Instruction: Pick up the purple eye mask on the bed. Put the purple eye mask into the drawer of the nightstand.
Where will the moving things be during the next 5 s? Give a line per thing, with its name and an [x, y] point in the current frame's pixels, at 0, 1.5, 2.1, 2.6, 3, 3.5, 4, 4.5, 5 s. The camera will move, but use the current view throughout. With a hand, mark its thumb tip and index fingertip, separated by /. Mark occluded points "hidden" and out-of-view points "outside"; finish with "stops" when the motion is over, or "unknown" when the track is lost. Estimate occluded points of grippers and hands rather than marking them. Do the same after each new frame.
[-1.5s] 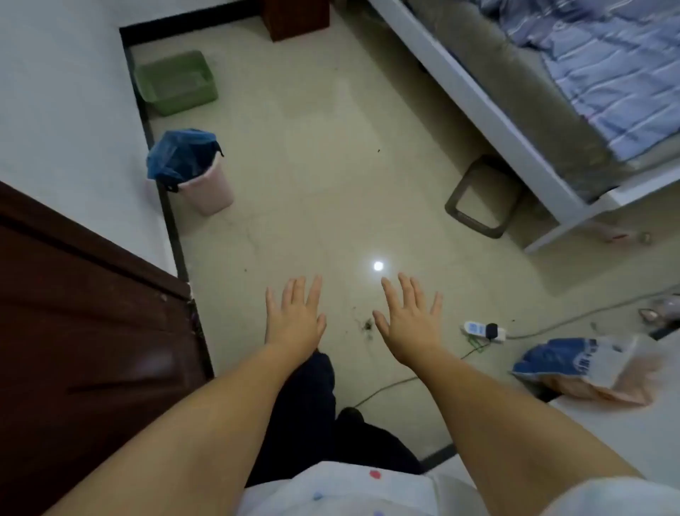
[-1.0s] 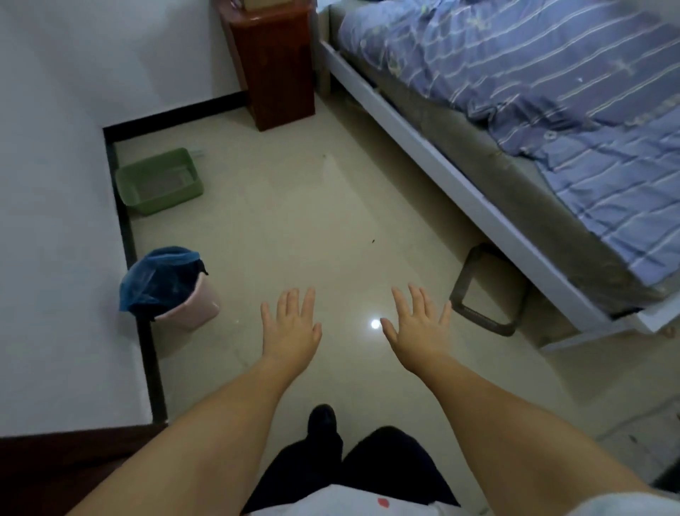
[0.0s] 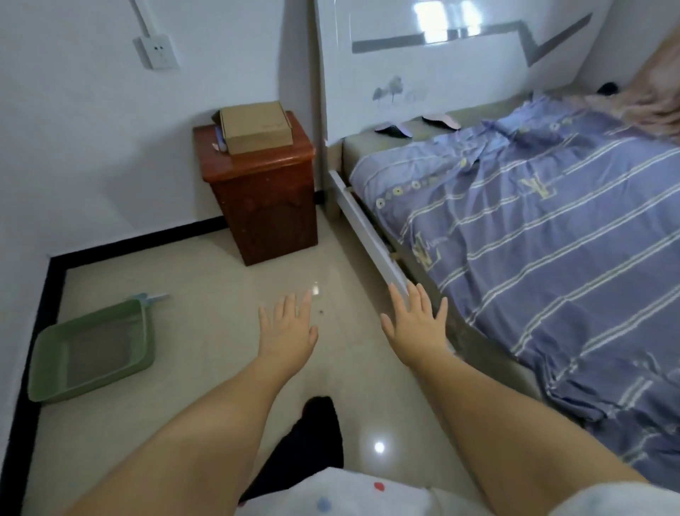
purple eye mask: [394, 130] [395, 132] [402, 99] [394, 44] [343, 25] [343, 15] outside [378, 9] [368, 19]
left hand: [313, 322]/[304, 287] [394, 134]/[395, 141] [399, 105]/[399, 112] [390, 52]/[381, 55] [339, 42]/[351, 52] [340, 62]/[346, 58] [356, 30]/[348, 37] [342, 56]/[347, 53] [353, 52]/outside
right hand: [384, 312]/[394, 281] [400, 166]/[406, 162] [412, 102]/[413, 109] [402, 40]/[403, 45] [354, 27]/[348, 27] [352, 19]/[348, 20] [386, 10]/[382, 6] [382, 12]/[382, 7] [370, 40]/[368, 37]

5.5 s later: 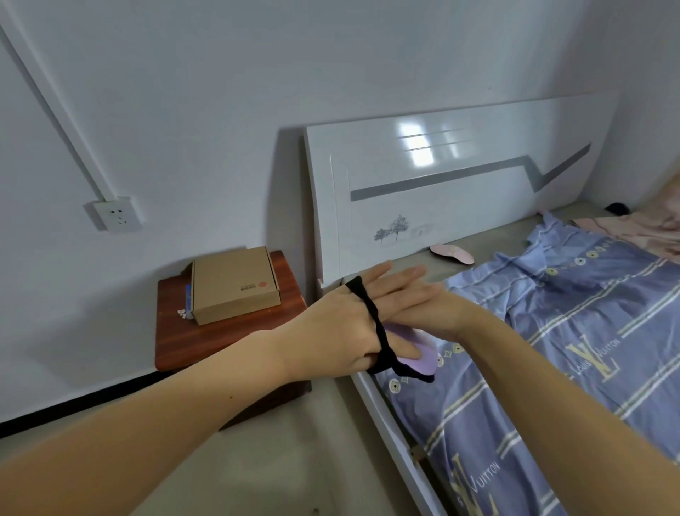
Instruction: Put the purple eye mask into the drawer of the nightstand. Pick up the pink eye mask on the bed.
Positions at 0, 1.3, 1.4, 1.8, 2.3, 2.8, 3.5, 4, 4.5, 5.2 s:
purple eye mask: [414, 349] [274, 347] [274, 341] [264, 330] [274, 348] [248, 367] [207, 362] hidden hidden hidden
wooden nightstand drawer: hidden [238, 349] [238, 349] [249, 355] [253, 370] [257, 378] [273, 376] stops
left hand: [395, 347]/[413, 336] [205, 392]/[207, 386] [194, 384]/[181, 382] [189, 379]/[179, 373] [182, 419]/[176, 404] [194, 407]/[186, 394] [208, 388]/[207, 393] [303, 289]/[304, 285] [429, 275]/[426, 276] [433, 257]/[436, 258]
right hand: [371, 309]/[376, 312] [301, 357]/[301, 364] [298, 351]/[301, 358] [295, 336]/[298, 326] [302, 360]/[302, 361] [270, 379]/[267, 384] [235, 367]/[237, 373] [338, 287]/[346, 278] [454, 292]/[459, 288] [451, 297]/[455, 294]

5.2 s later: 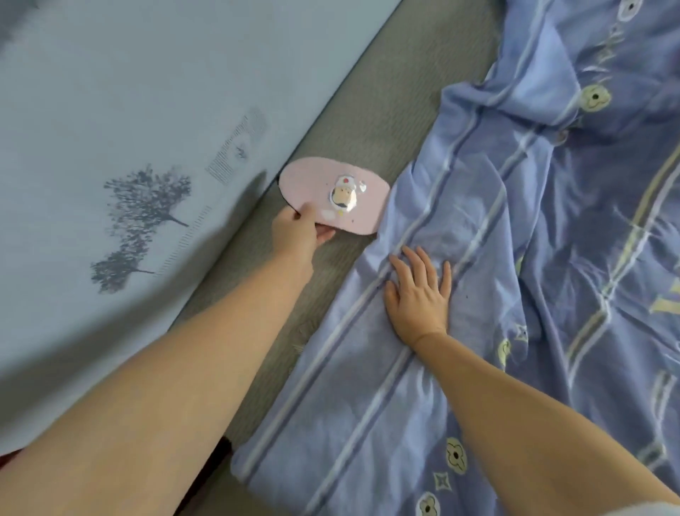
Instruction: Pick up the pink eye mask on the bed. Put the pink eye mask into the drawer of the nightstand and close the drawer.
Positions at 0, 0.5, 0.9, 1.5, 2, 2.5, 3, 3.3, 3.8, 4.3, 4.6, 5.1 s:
pink eye mask: [335, 195] outside hidden hidden hidden hidden hidden hidden hidden outside outside outside
left hand: [311, 208]/[319, 202] outside unknown
right hand: [390, 280]/[392, 258] outside unknown

